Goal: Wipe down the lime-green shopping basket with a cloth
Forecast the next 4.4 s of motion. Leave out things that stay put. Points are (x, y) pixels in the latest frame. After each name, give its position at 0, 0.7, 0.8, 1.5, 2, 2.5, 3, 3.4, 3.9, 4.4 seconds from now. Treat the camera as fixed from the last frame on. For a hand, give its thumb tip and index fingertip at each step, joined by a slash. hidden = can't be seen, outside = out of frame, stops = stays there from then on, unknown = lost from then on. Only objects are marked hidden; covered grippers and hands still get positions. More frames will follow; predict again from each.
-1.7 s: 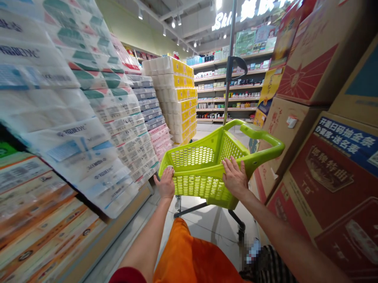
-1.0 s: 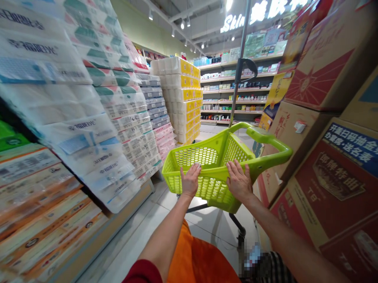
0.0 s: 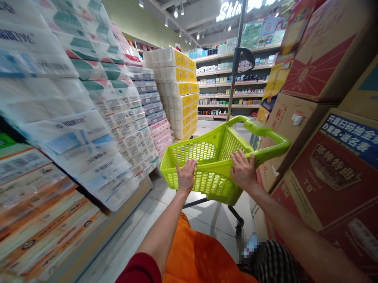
lime-green wheeled shopping basket cart: (213, 164) (212, 161) (211, 162) (211, 161) (211, 161) (211, 160) (210, 160) (211, 160) (207, 159) (207, 157)
small whitish cloth: (194, 164) (192, 163) (208, 162) (190, 163) (190, 163) (206, 160) (196, 162) (218, 159) (228, 155) (230, 153)
left hand: (190, 170)/(193, 162) (190, 169)/(194, 161) (204, 169)/(209, 160) (191, 167)/(194, 159) (190, 168)/(194, 159) (203, 165)/(209, 157) (198, 166)/(201, 158) (218, 167)/(221, 155) (203, 173)/(199, 160) (205, 172)/(203, 160)
right hand: (233, 166)/(230, 156) (236, 165)/(233, 154) (236, 165)/(232, 154) (236, 165)/(233, 154) (241, 165)/(237, 152) (241, 164)/(237, 151) (240, 164)/(237, 151) (232, 162)/(230, 150) (228, 160)/(223, 157) (236, 156)/(229, 152)

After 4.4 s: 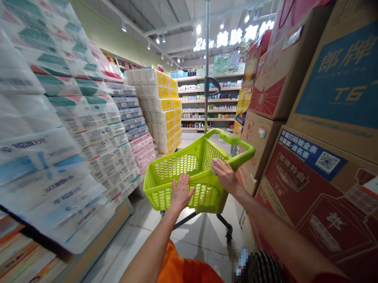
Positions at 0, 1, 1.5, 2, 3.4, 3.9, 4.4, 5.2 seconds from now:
lime-green wheeled shopping basket cart: (193, 172) (198, 168) (201, 169) (202, 168) stops
small whitish cloth: (214, 167) (209, 180) (197, 190) (212, 188) (200, 194) (208, 208) (205, 200) (218, 206)
left hand: (191, 188)/(189, 176) (208, 188)/(213, 179) (194, 205)/(194, 188) (198, 205)/(199, 190) (183, 205)/(188, 188) (213, 215)/(213, 213) (202, 223)/(206, 212) (202, 220)/(208, 208)
right hand: (219, 169)/(213, 166) (209, 179)/(209, 172) (203, 194)/(193, 188) (213, 197)/(206, 188) (203, 208)/(195, 200) (210, 212)/(208, 203) (210, 210)/(202, 202) (222, 213)/(213, 208)

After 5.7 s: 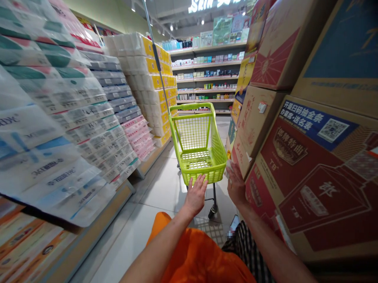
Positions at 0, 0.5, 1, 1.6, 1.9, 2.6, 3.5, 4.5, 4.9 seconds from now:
small whitish cloth: (229, 167) (226, 167) (199, 190) (193, 182) (200, 176) (204, 164) (199, 165) (203, 166) (198, 168)
left hand: (201, 195)/(209, 182) (200, 194)/(206, 182) (179, 196)/(182, 181) (195, 190)/(197, 185) (199, 183)/(202, 182) (186, 183)/(188, 169) (184, 184)/(187, 169) (185, 185)/(187, 169) (186, 186)/(189, 170)
right hand: (229, 180)/(224, 171) (228, 179)/(223, 169) (198, 194)/(191, 190) (197, 190)/(192, 180) (207, 179)/(203, 169) (206, 172)/(200, 164) (203, 173)/(196, 166) stops

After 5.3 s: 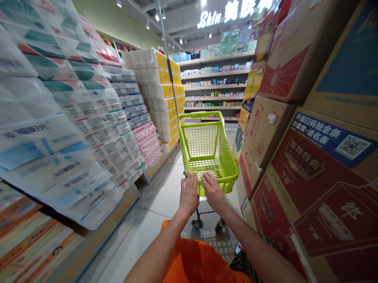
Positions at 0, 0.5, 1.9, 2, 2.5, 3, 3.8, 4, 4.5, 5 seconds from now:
lime-green wheeled shopping basket cart: (207, 154) (207, 154) (191, 160) (190, 161) (194, 164) (193, 163) (196, 160) (196, 161) (192, 159) (192, 161)
small whitish cloth: (206, 176) (213, 176) (218, 164) (205, 162) (203, 161) (192, 159) (179, 155) (186, 178) (209, 161) (220, 170)
left hand: (194, 192)/(196, 176) (193, 185)/(196, 176) (185, 174)/(189, 160) (186, 175)/(190, 160) (171, 174)/(172, 157) (157, 172)/(159, 155) (161, 183)/(163, 168) (170, 184)/(172, 169) (190, 184)/(195, 168) (202, 183)/(208, 170)
right hand: (209, 185)/(202, 177) (212, 183)/(206, 175) (219, 170)/(213, 162) (210, 169)/(203, 161) (203, 168)/(198, 160) (193, 165)/(187, 158) (181, 172)/(173, 166) (188, 183)/(180, 179) (210, 175)/(203, 168) (222, 179)/(214, 172)

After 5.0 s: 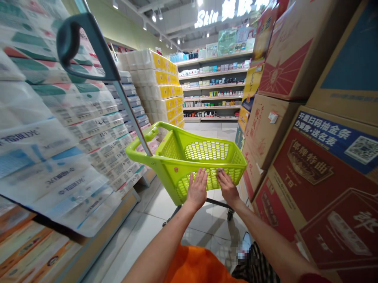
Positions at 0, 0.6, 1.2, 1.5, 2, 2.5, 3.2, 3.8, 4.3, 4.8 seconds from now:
lime-green wheeled shopping basket cart: (190, 164) (191, 162) (191, 162) (191, 162) (190, 164) (191, 164) (194, 166) (196, 166) (195, 168) (198, 167)
small whitish cloth: (220, 172) (242, 165) (244, 159) (234, 161) hidden hidden (219, 167) (241, 166) (223, 171) (176, 165)
left hand: (201, 187)/(207, 173) (210, 187)/(215, 172) (196, 174)/(198, 160) (194, 176)/(197, 162) (195, 181)/(197, 165) (197, 182)/(198, 167) (197, 184)/(201, 168) (196, 184)/(201, 168) (222, 175)/(223, 165) (179, 168)/(181, 162)
right hand: (222, 182)/(214, 175) (242, 179)/(237, 168) (242, 164)/(238, 154) (235, 167)/(228, 159) (242, 169)/(236, 162) (243, 167)/(238, 160) (224, 172)/(216, 166) (239, 171)/(233, 162) (227, 163)/(224, 154) (223, 172)/(220, 166)

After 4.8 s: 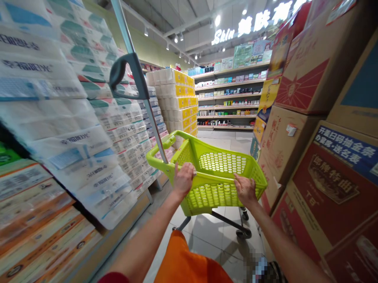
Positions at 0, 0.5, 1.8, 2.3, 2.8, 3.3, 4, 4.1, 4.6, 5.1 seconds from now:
small whitish cloth: (191, 171) (183, 167) (206, 173) (221, 178) (222, 176) (214, 174) (214, 174) (199, 168) (210, 174) (254, 180)
left hand: (194, 173)/(196, 168) (184, 170)/(187, 164) (204, 176)/(209, 170) (219, 180)/(224, 174) (220, 178)/(225, 174) (213, 176)/(216, 171) (210, 176)/(215, 170) (198, 172)/(203, 165) (205, 179)/(206, 167) (203, 172)/(204, 170)
right hand: (236, 181)/(233, 175) (239, 183)/(235, 181) (247, 185)/(241, 181) (246, 186)/(240, 180) (246, 187)/(240, 180) (247, 187)/(241, 180) (248, 187)/(242, 180) (249, 187)/(243, 180) (207, 176)/(205, 170) (255, 187)/(248, 180)

